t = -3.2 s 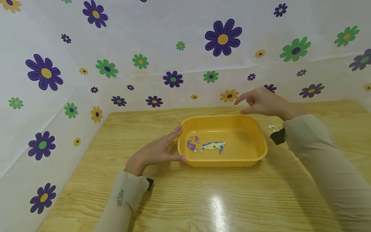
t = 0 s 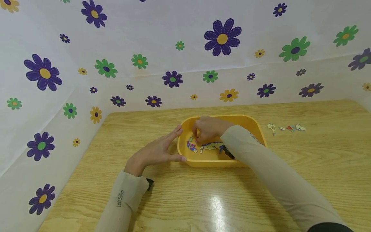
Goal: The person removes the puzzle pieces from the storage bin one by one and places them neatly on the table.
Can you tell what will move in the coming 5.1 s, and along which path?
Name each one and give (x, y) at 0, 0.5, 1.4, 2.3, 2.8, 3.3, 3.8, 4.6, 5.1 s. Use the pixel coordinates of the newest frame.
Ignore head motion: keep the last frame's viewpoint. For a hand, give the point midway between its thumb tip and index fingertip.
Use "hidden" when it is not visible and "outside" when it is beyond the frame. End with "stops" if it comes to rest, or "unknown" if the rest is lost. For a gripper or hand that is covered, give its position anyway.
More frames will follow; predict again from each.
small pink puzzle piece: (196, 139) (201, 132) (212, 118) (246, 110) (268, 110) (291, 114) (305, 120) (309, 125) (307, 126)
right hand: (198, 141) (197, 139) (211, 118) (242, 112) (264, 112) (288, 116) (301, 122) (305, 126) (303, 124)

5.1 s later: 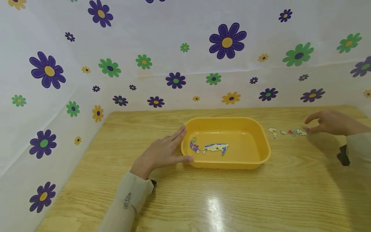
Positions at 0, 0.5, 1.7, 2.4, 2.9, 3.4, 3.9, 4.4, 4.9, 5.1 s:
small green puzzle piece: (194, 140) (194, 140) (194, 140) (194, 140) (194, 140) (194, 140) (194, 139) (196, 136) (199, 133) (202, 129)
right hand: (304, 128) (286, 115) (212, 122) (197, 134) (196, 137) (196, 139) (195, 140) (196, 139) (201, 131) (204, 128)

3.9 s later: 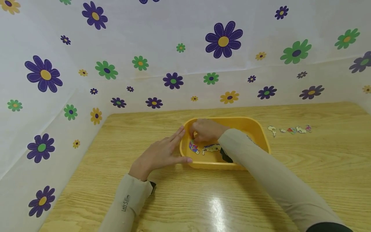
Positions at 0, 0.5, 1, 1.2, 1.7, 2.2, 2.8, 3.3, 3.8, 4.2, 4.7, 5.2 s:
small green puzzle piece: (192, 140) (195, 136) (197, 133) (200, 129) (203, 121) (210, 117) (227, 113) (245, 111) (270, 108) (283, 109) (297, 112) (310, 117)
right hand: (194, 140) (195, 139) (199, 131) (203, 128) (205, 121) (211, 117) (227, 113) (245, 112) (269, 110) (283, 110) (296, 113) (311, 117)

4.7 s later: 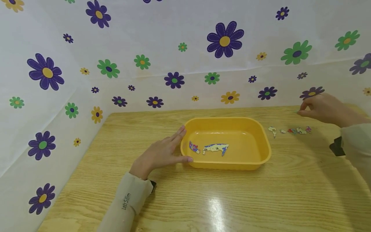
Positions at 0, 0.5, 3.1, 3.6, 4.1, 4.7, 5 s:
small green puzzle piece: (298, 113) (311, 118) (317, 128) stops
right hand: (298, 114) (313, 118) (317, 129) (303, 116) (281, 108) (253, 108) (240, 109)

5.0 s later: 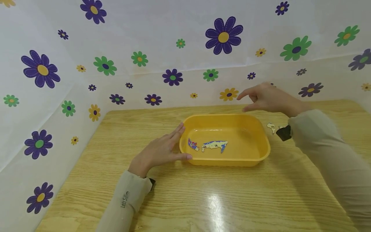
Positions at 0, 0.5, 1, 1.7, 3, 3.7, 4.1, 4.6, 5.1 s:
blue and purple puzzle piece: (193, 145) (193, 145) (193, 145) (193, 145) (193, 146) (197, 132) (205, 122) (222, 114) (245, 109)
right hand: (239, 106) (218, 113) (204, 123) (196, 137) (194, 146) (197, 132) (205, 123) (221, 115) (243, 111)

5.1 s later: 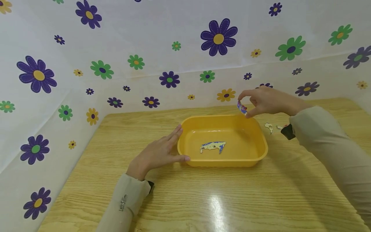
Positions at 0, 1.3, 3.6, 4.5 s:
blue and purple puzzle piece: (242, 108) (300, 109) hidden (320, 124)
right hand: (240, 110) (297, 111) unknown

